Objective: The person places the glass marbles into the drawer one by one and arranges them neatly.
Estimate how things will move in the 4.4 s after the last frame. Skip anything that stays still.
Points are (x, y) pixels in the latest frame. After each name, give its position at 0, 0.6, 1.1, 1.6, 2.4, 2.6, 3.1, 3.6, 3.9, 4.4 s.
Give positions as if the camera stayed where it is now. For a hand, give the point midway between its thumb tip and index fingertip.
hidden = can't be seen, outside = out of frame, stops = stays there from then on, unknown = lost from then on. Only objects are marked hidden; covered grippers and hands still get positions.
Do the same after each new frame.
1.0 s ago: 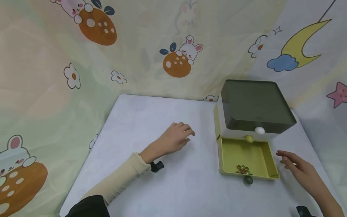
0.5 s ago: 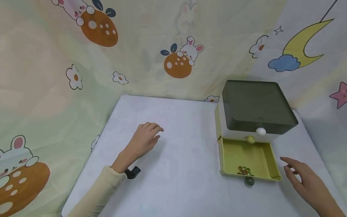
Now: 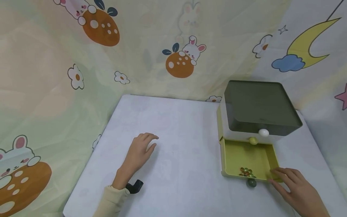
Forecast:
yellow-green drawer with dark green knob: (251, 162) (251, 162) (251, 162) (251, 162) (251, 159) (251, 159) (250, 156) (250, 152) (250, 151) (248, 148)
left hand: (158, 143) (179, 155) (210, 164) (226, 167) (226, 169) (226, 168) (225, 160) (225, 148) (226, 145) (226, 141)
right hand: (271, 179) (271, 185) (270, 183) (269, 180) (256, 180) (254, 179) (253, 175) (253, 166) (253, 162) (250, 156)

